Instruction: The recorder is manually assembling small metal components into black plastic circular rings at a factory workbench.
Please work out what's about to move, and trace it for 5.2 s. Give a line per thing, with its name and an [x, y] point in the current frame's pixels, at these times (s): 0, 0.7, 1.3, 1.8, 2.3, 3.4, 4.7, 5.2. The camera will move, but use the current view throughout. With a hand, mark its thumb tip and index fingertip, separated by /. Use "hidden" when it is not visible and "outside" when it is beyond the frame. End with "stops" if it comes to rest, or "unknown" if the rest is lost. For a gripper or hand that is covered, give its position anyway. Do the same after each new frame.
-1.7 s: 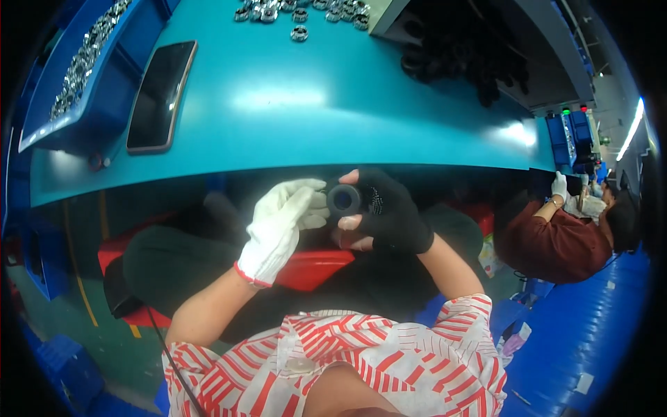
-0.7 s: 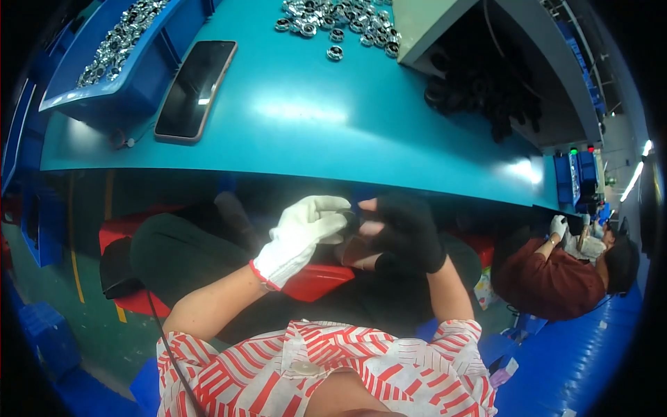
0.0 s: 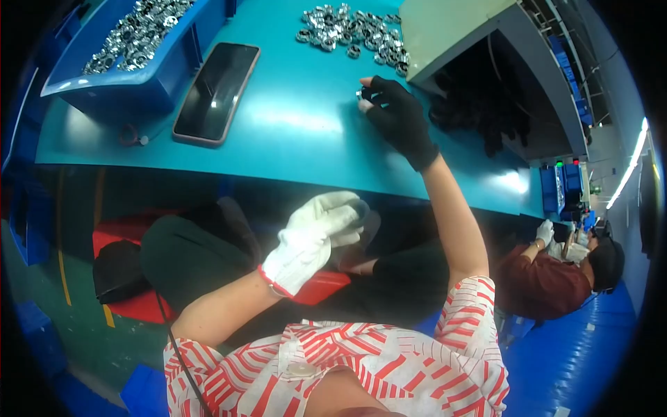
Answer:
black plastic ring: [359, 210] [357, 217] [348, 226] [350, 227] [350, 220] [342, 226] [349, 231] [355, 236]
small shiny metal insert: [363, 94] [370, 218] [353, 229] hidden hidden hidden [351, 230] [358, 237]
left hand: [347, 210]/[351, 200] [348, 217]/[350, 207] [354, 234]/[347, 208] [352, 231]/[352, 213] [352, 225]/[350, 216] [351, 230]/[347, 228] [342, 227]/[340, 225] [353, 238]/[350, 215]
right hand: [364, 110]/[363, 89] [372, 231]/[376, 212] [354, 236]/[358, 209] [354, 232]/[360, 218] [351, 229]/[360, 215] [344, 244]/[352, 220] [347, 243]/[350, 221] [368, 216]/[338, 235]

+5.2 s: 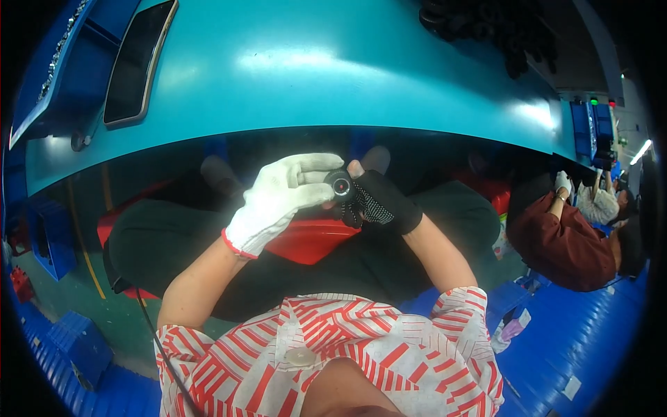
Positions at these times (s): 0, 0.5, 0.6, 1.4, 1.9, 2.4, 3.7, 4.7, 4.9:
small shiny metal insert: [341, 187] [337, 179] [333, 175] hidden hidden hidden hidden hidden hidden
left hand: [332, 190]/[332, 159] [318, 169]/[321, 162] [306, 161]/[308, 155] [320, 186]/[320, 174] [297, 195]/[292, 189] [296, 165]/[294, 153] [271, 150]/[266, 142] [282, 162]/[278, 154] [296, 174]/[291, 167]
right hand: [354, 157]/[323, 184] [350, 158]/[324, 187] [347, 157]/[323, 183] [319, 220]/[320, 209] [193, 282]/[187, 272] [181, 282]/[176, 273] [199, 285]/[191, 276] [256, 309]/[231, 298] [347, 161]/[353, 147]

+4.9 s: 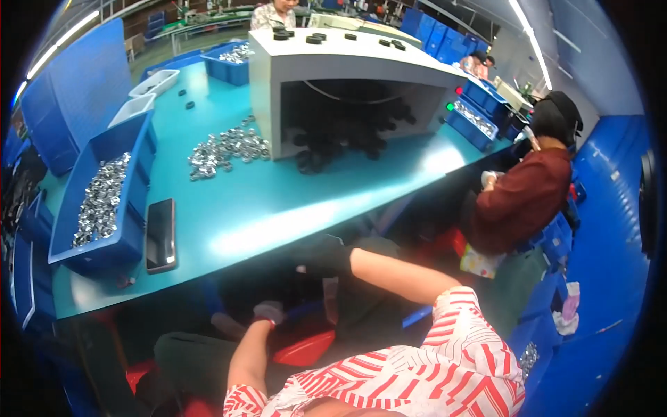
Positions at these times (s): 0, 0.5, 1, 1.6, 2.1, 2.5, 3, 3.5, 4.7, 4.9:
black plastic ring: hidden hidden hidden hidden hidden [313, 145] [268, 196] [260, 202] [255, 210] [257, 211]
left hand: [287, 312]/[282, 310] [298, 316]/[294, 315] [325, 314]/[319, 312] [314, 272]/[311, 256] [276, 244]/[274, 229] [270, 220]/[273, 211] [258, 203]/[267, 203] [253, 210]/[261, 211] [257, 216]/[253, 195] [252, 215]/[253, 198]
right hand: [305, 275]/[306, 266] [311, 289]/[318, 278] [322, 273]/[322, 265] [322, 172]/[323, 164] [297, 158]/[301, 147] [314, 150]/[312, 140] [278, 199]/[268, 184] [270, 202]/[262, 193] [269, 214]/[265, 199] [265, 209]/[262, 202]

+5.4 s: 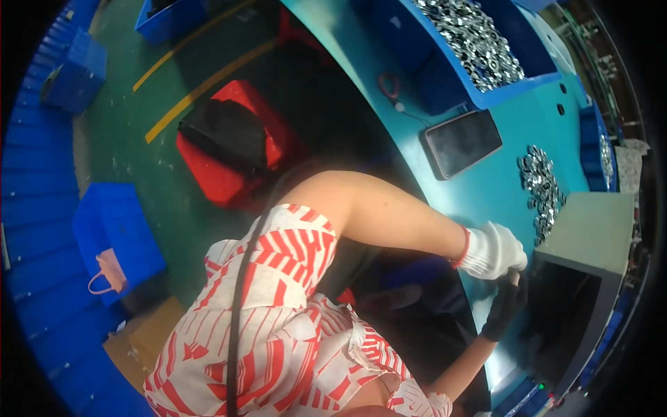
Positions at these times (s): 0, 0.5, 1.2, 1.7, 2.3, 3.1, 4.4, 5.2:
left hand: [510, 272]/[515, 272] [507, 276]/[512, 273] [502, 268]/[511, 265] stops
right hand: [516, 277]/[516, 266] [350, 328]/[327, 300] [204, 323]/[188, 305] [204, 323]/[172, 303] [211, 353]/[194, 331] [216, 398]/[181, 381] [193, 365]/[162, 349] [243, 408]/[205, 378]

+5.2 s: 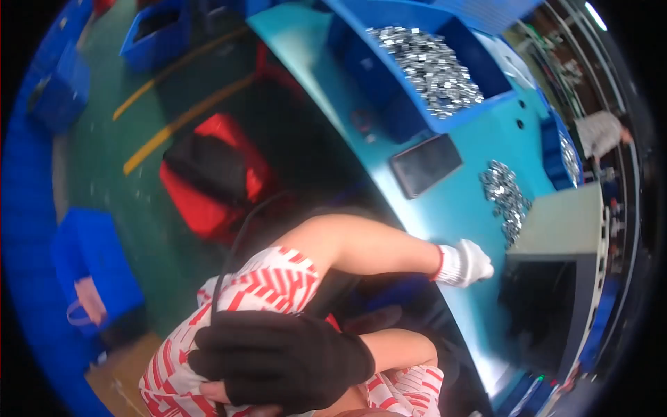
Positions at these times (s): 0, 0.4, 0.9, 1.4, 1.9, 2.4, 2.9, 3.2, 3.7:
left hand: [468, 273]/[477, 271] [468, 275]/[473, 272] [468, 275]/[471, 272] [471, 276]/[473, 274] [470, 279]/[472, 277] [468, 281]/[470, 278] [469, 274]/[478, 272] [467, 264]/[471, 258] [461, 238]/[464, 231]
right hand: [252, 416]/[212, 388] [244, 416]/[210, 390] [260, 377]/[223, 309] [269, 379]/[214, 311] [265, 362]/[220, 310] [260, 364]/[214, 310] [303, 336]/[290, 292] [491, 248]/[496, 241] [485, 209]/[489, 209]

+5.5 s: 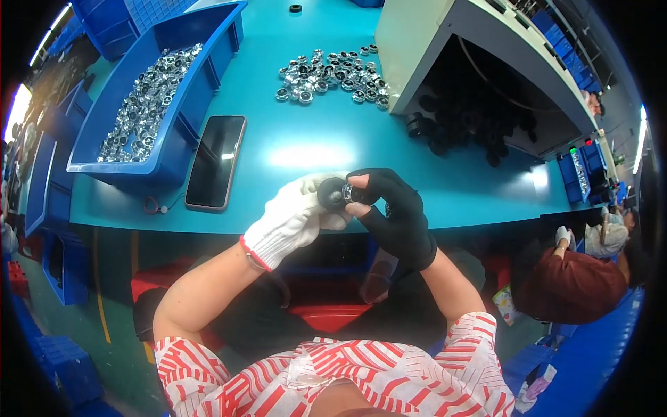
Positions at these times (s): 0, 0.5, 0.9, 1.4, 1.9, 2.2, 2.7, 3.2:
black plastic ring: [331, 194] [331, 190] [332, 191] [339, 185] [346, 178] [333, 184] [337, 187] [339, 189]
left hand: [340, 187]/[347, 179] [340, 186]/[347, 173] [334, 188]/[342, 175] [324, 187]/[331, 170] [339, 179]/[349, 166] [328, 181]/[333, 171] [332, 191]/[337, 173] [334, 192]/[339, 177]
right hand: [354, 206]/[353, 179] [350, 211]/[351, 185] [348, 204]/[350, 183] [334, 214]/[332, 199] [365, 189]/[367, 168] [354, 195]/[354, 170] [351, 204]/[353, 180] [351, 206]/[354, 184]

